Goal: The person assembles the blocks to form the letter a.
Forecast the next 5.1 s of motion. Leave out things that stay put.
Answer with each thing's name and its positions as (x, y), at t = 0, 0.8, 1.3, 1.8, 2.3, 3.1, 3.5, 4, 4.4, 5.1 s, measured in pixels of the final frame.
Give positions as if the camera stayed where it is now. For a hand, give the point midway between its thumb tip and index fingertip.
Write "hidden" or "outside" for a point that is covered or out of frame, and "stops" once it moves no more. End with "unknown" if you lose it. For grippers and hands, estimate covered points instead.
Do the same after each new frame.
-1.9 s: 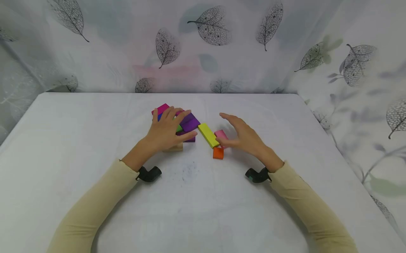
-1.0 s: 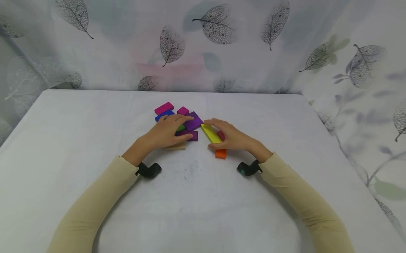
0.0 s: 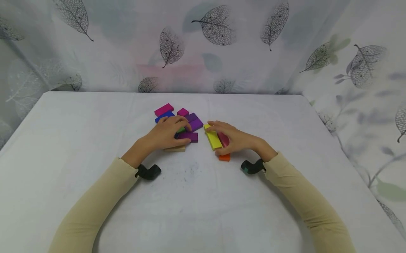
long yellow block: (213, 137) (214, 139) (215, 140) (216, 142) (218, 144) (220, 147) stops
plum purple block: (189, 137) (189, 137) (189, 137) (191, 136) (193, 137) (199, 134) (203, 134) stops
small orange block: (225, 157) (227, 157) (234, 160) stops
left hand: (191, 136) (193, 138) (193, 138) (195, 137) (197, 138) (203, 135) (206, 133) stops
right hand: (213, 142) (214, 143) (216, 142) (218, 143) (220, 145) (222, 148) stops

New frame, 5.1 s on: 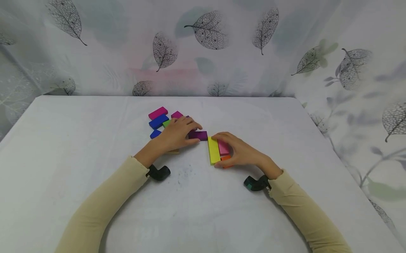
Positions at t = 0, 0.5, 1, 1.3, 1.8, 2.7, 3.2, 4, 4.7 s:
bright violet block: hidden (191, 128) (189, 127) (189, 128) (184, 130) (177, 133) (177, 135) stops
left hand: (202, 135) (197, 136) (190, 131) (190, 131) (184, 132) (177, 136) (178, 139) stops

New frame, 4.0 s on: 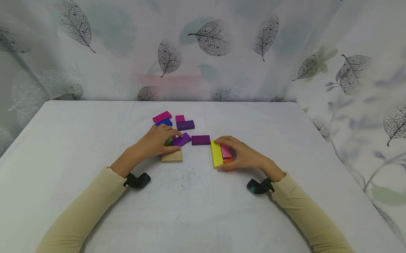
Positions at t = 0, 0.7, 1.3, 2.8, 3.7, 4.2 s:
left hand: (183, 144) (183, 144) (183, 145) (174, 137) (181, 123) (182, 121)

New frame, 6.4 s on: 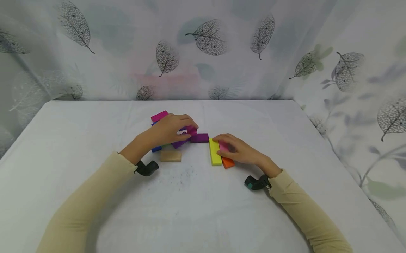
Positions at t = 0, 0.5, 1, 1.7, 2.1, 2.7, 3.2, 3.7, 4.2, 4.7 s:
small magenta cube: (192, 131) (198, 144) (204, 156) (206, 171) (210, 171) (215, 172) (217, 171) stops
left hand: (195, 134) (202, 147) (207, 160) (208, 174) (213, 175) (216, 175) (220, 174) (221, 174) (213, 169) (199, 147)

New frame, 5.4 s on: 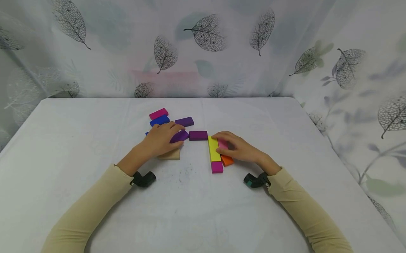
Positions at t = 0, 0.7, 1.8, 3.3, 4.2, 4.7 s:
natural wood block: (170, 155) (170, 155) (183, 162) (197, 167) (202, 167) (202, 168)
left hand: (185, 137) (179, 146) (191, 163) (196, 169) (201, 170) (201, 168)

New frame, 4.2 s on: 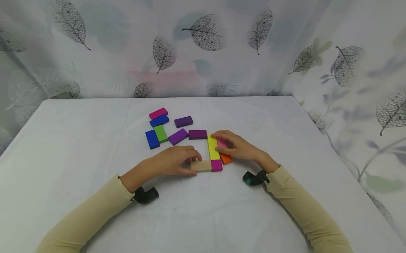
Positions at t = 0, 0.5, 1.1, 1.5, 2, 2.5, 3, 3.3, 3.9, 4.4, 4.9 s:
blue rectangular block: (152, 139) (152, 139) (152, 139) (152, 139) (151, 138) (149, 140) (147, 142) (146, 147) (153, 159) (163, 161) (169, 162)
left hand: (201, 168) (200, 166) (184, 160) (167, 147) (159, 136) (156, 139) (153, 142) (154, 149) (160, 161) (169, 163) (172, 165)

